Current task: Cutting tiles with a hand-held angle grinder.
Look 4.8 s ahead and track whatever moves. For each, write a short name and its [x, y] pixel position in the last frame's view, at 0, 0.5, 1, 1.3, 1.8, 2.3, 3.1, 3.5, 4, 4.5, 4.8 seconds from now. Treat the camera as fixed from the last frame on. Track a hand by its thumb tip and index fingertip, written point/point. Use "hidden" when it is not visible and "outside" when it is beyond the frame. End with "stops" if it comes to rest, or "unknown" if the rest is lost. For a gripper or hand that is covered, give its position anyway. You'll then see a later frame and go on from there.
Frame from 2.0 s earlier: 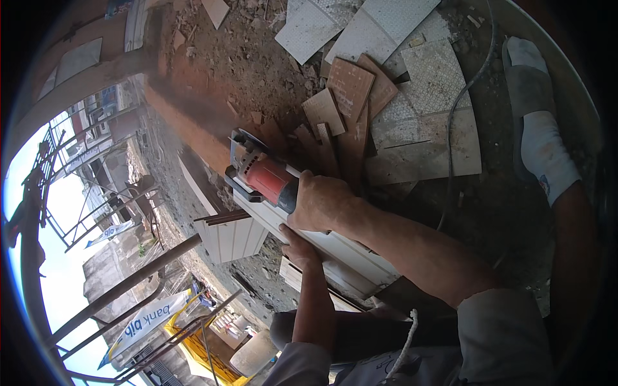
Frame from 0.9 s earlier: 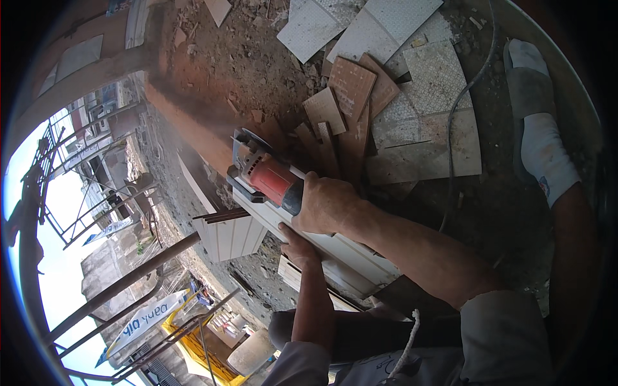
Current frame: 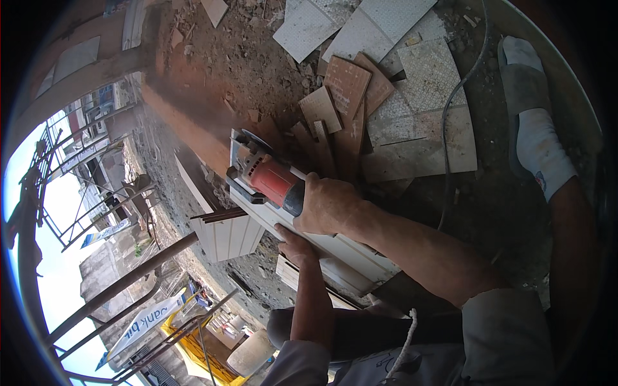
red angle grinder: [271, 179] [274, 181] [275, 183] [277, 182] [276, 183] [272, 182] [277, 182] stops
white striped tile: [312, 235] [313, 237] [312, 237] [312, 238] [310, 237] [288, 219] stops
right hand: [301, 220]/[319, 191] [302, 222]/[322, 191] [304, 224]/[324, 193] [306, 223]/[325, 194] [307, 223]/[320, 190] [304, 221]/[308, 177] [308, 220]/[312, 181] [309, 222]/[314, 182] stops

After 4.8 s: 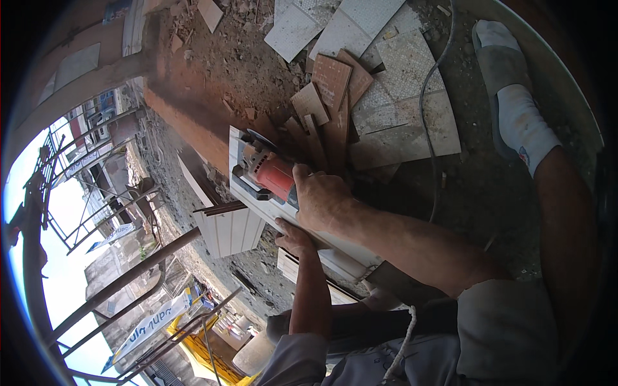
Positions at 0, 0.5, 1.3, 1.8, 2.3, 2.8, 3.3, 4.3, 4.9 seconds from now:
red angle grinder: [274, 174] [275, 172] [261, 168] [241, 161] [246, 162] [246, 164] [244, 162] [250, 164] [250, 164]
white striped tile: [289, 214] [290, 215] [281, 210] [266, 202] stops
left hand: [278, 218]/[285, 233] [308, 235]/[303, 246] [289, 231]/[311, 233] [275, 220]/[296, 223] stops
right hand: [306, 207]/[308, 171] [308, 208]/[310, 175] [292, 202]/[293, 169] [271, 188]/[271, 157] [276, 193]/[277, 161] [275, 194]/[277, 161] [274, 192]/[274, 162] [279, 196]/[280, 164] [281, 199]/[282, 165]

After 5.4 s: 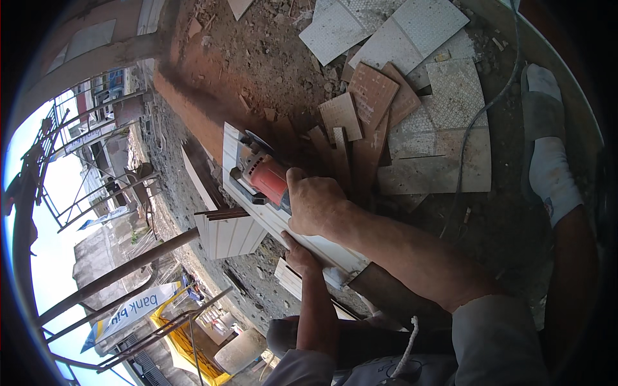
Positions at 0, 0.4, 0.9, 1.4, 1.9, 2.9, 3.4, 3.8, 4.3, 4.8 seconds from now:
red angle grinder: [268, 176] [269, 177] [272, 179] [275, 180] [278, 183] [282, 186] [291, 188] [285, 190] stops
left hand: [283, 231]/[302, 242] [282, 233]/[299, 242] [282, 232]/[305, 242] [283, 231]/[306, 240] [280, 233]/[301, 234] [291, 240]/[280, 233] [291, 228]/[306, 245] [287, 231]/[302, 245] [284, 231]/[305, 242] [300, 233]/[280, 235]
right hand: [300, 217]/[304, 180] [299, 218]/[304, 181] [301, 220]/[307, 182] [304, 221]/[309, 183] [307, 223]/[312, 183] [313, 227]/[319, 186] [322, 229]/[326, 186] stops

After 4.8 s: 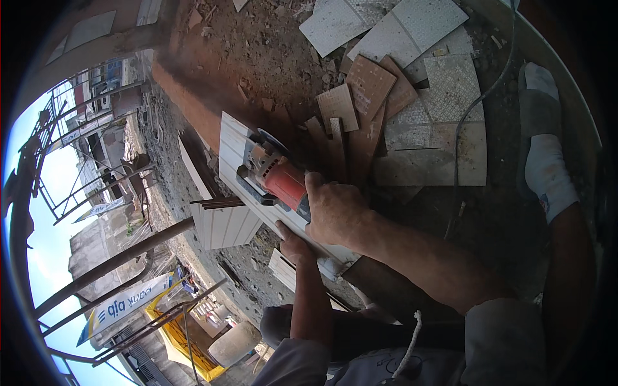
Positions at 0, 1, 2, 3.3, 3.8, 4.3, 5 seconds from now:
red angle grinder: [284, 181] [287, 185] [291, 189] [297, 194] [300, 196] [302, 197] [306, 201]
white striped tile: [272, 209] [265, 211] [264, 212] [266, 215] [261, 211] [244, 182] [243, 178]
left hand: [294, 224]/[274, 226] [279, 221]/[295, 229] [278, 222]/[296, 231] [279, 219]/[296, 229] [277, 220]/[297, 229] [273, 223]/[297, 227] [272, 224]/[298, 226]
right hand: [316, 221]/[320, 180] [317, 227]/[322, 181] [322, 233]/[328, 186] [328, 237]/[333, 190] [333, 241]/[337, 193] [334, 243]/[338, 193] [337, 246]/[341, 197]

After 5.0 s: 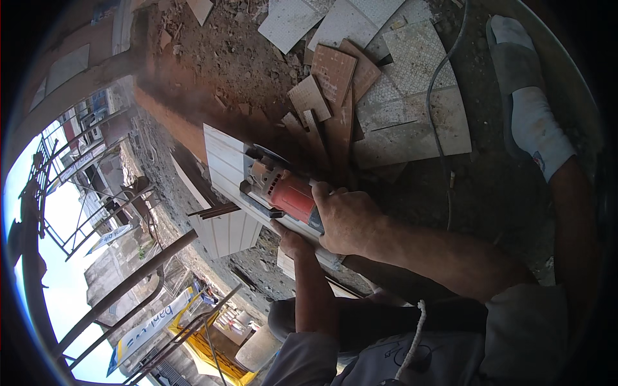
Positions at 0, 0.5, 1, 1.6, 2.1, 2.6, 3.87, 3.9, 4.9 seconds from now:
red angle grinder: [291, 195] [293, 196] [296, 198] [299, 201] [301, 202] [304, 203] [311, 206] stops
left hand: [269, 222]/[295, 220] [269, 222]/[294, 220] [268, 223]/[294, 221] [267, 225]/[293, 218] [267, 224]/[292, 218] [269, 225]/[292, 218] [269, 223]/[293, 223] [268, 223]/[293, 224] [283, 227]/[271, 224]
right hand: [329, 235]/[325, 186] [331, 237]/[329, 188] [333, 238]/[332, 190] [338, 241]/[337, 194] [339, 242]/[339, 195] [341, 244]/[341, 195] [346, 248]/[350, 201] [347, 248]/[350, 201] [346, 246]/[348, 197]

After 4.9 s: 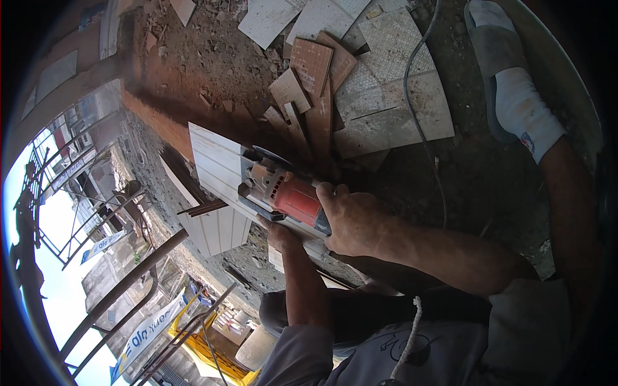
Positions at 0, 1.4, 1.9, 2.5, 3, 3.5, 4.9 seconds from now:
red angle grinder: [295, 197] [300, 199] [305, 203] [308, 206] [310, 209] [316, 210] [322, 216]
left hand: [271, 221]/[259, 219] [265, 219]/[262, 215] [255, 216]/[279, 215] [257, 217]/[274, 216] [256, 217]/[273, 215] [265, 218]/[263, 215] [272, 215]/[251, 215]

